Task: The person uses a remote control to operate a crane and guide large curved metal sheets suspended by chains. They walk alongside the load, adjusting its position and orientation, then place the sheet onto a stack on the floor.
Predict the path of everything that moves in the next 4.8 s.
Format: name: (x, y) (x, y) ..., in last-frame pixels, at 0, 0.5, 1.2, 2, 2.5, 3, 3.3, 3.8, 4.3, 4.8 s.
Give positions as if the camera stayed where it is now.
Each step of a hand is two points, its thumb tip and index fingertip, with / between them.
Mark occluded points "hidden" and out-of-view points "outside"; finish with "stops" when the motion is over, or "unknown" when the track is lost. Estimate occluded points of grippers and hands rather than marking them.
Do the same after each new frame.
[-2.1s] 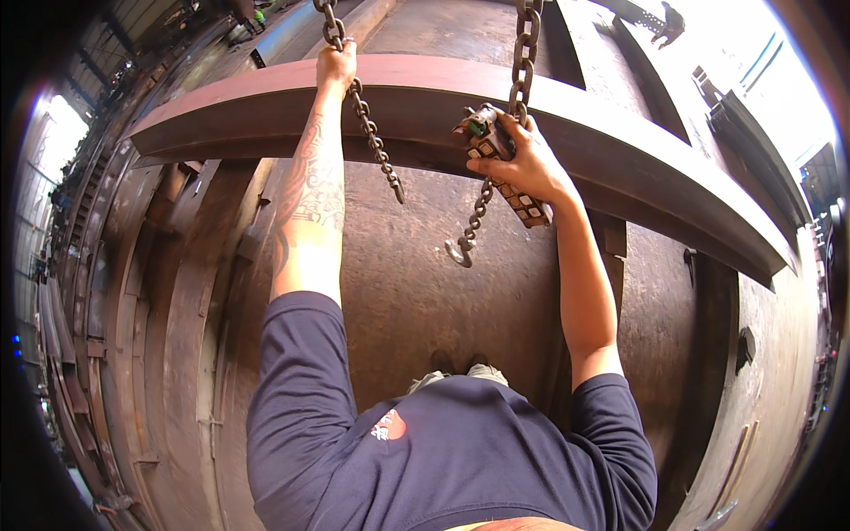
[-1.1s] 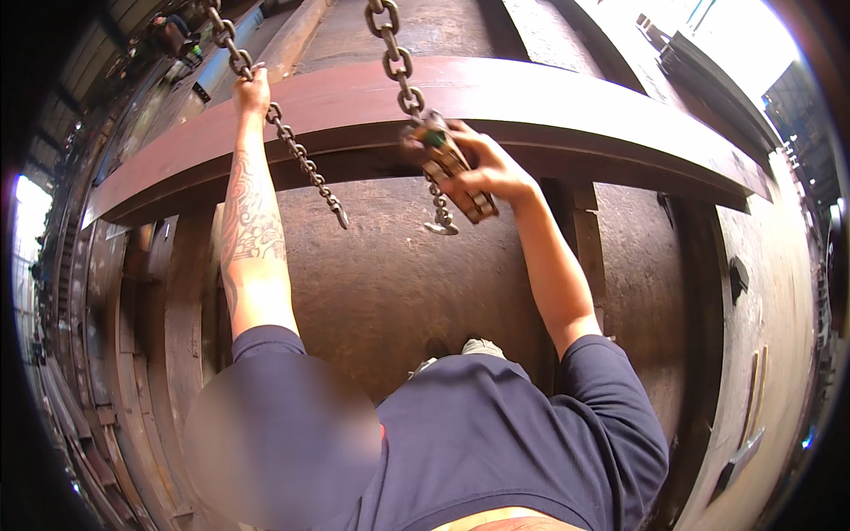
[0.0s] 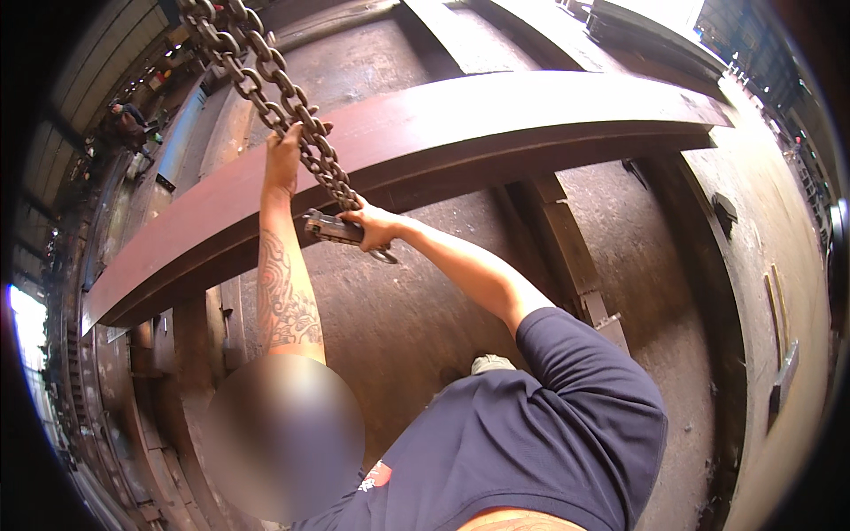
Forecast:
crane remote control: (337, 231) (411, 213) (386, 106) (405, 161) (419, 188) (405, 173) (394, 152) (380, 146) (415, 253) (484, 306)
lifting chain with hook: (275, 119) (318, 157) (254, 199) (291, 224) (289, 227) (251, 183) (262, 179) (259, 193) (257, 202) (292, 204)
lifting chain with hook: (308, 122) (390, 135) (368, 112) (407, 127) (434, 158) (404, 124) (390, 103) (376, 107) (379, 89) (379, 89)
left hand: (298, 121)/(315, 112) (302, 108)/(306, 119) (248, 177)/(249, 174) (242, 165)/(239, 161) (233, 149)/(233, 145) (217, 127)/(216, 120) (228, 115)/(229, 109) (220, 131)/(217, 127) (247, 187)/(245, 184) (311, 218)/(308, 220)
right hand: (366, 246)/(336, 214) (427, 239)/(414, 202) (378, 116)/(386, 98) (398, 169)/(402, 148) (410, 195)/(423, 168) (401, 184)/(413, 174) (392, 159)/(403, 146) (368, 147)/(378, 131) (404, 256)/(398, 248) (486, 314)/(482, 306)

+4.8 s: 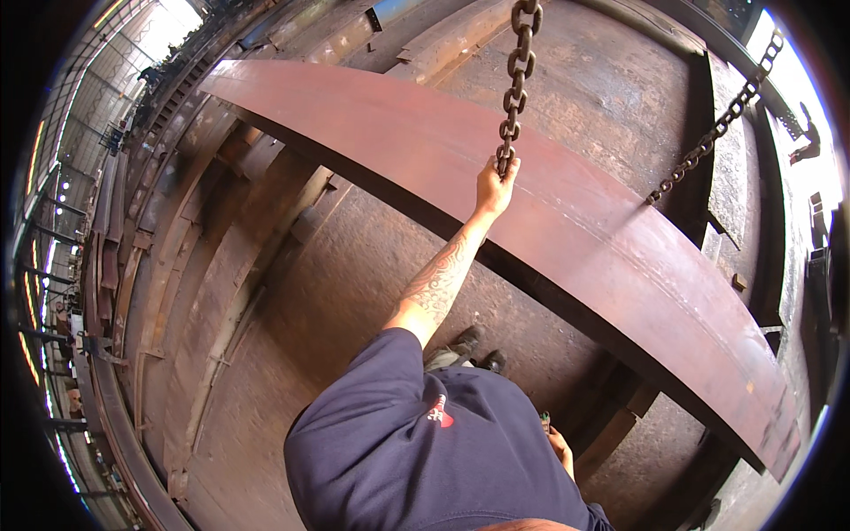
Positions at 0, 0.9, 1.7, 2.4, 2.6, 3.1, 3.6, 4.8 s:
crane remote control: (546, 425) (548, 410) (654, 154) (669, 161) (672, 174) (668, 193) (670, 177) (652, 150)
lifting chain with hook: (510, 126) (540, 106) (499, 80) (483, 91) (485, 89) (534, 90) (526, 93) (481, 73)
lifting chain with hook: (720, 127) (720, 127) (687, 140) (689, 132) (698, 141) (711, 137) (713, 102) (724, 109)
left hand: (515, 163)/(507, 162) (539, 147)/(532, 155) (511, 189)/(501, 187) (512, 189)/(502, 187) (513, 189)/(503, 187) (516, 191)/(504, 190) (519, 186)/(507, 184) (510, 112)/(504, 120)
right hand: (539, 434)/(543, 422) (541, 409)/(551, 394) (645, 155)/(661, 149) (661, 164)/(673, 161) (663, 170)/(678, 177) (659, 192)/(672, 192) (664, 173)/(673, 171) (650, 165)/(659, 147)

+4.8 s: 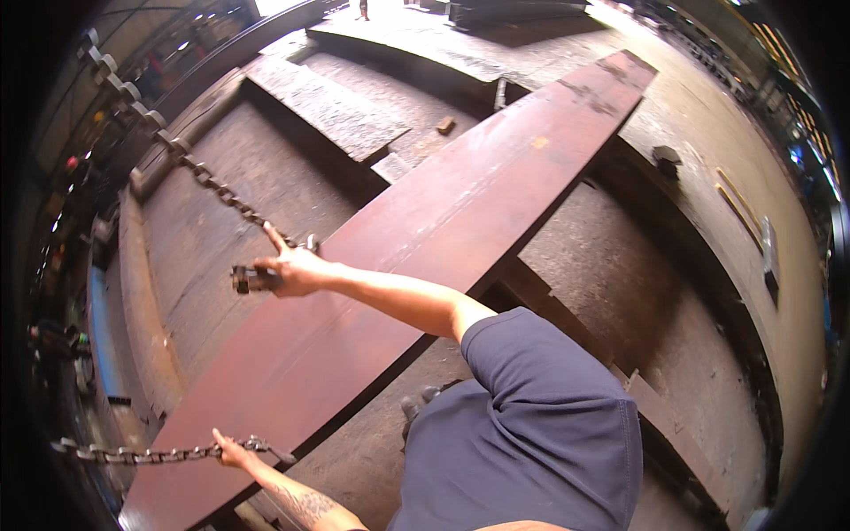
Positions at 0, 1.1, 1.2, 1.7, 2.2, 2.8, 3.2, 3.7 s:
crane remote control: (262, 279) (264, 206) (266, 210) (249, 176) (232, 182) (215, 164) (200, 160) (201, 168)
lifting chain with hook: (173, 455) (172, 382) (171, 384) (155, 337) (147, 341) (118, 314) (126, 298) (133, 314)
lifting chain with hook: (199, 173) (228, 121) (234, 131) (223, 104) (200, 117) (191, 145) (179, 118) (177, 129)
left hand: (212, 428)/(222, 436) (237, 408)/(247, 430) (239, 409)/(249, 427) (202, 354)/(212, 372) (192, 344)/(199, 360) (177, 313)/(181, 321) (162, 293)/(166, 304) (167, 303)/(172, 313)
right hand: (282, 291)/(258, 262) (258, 211)/(257, 197) (258, 211)/(258, 193) (242, 176)/(244, 156) (219, 186)/(229, 159) (207, 173)/(218, 171) (184, 167)/(202, 150) (188, 178)/(200, 160)

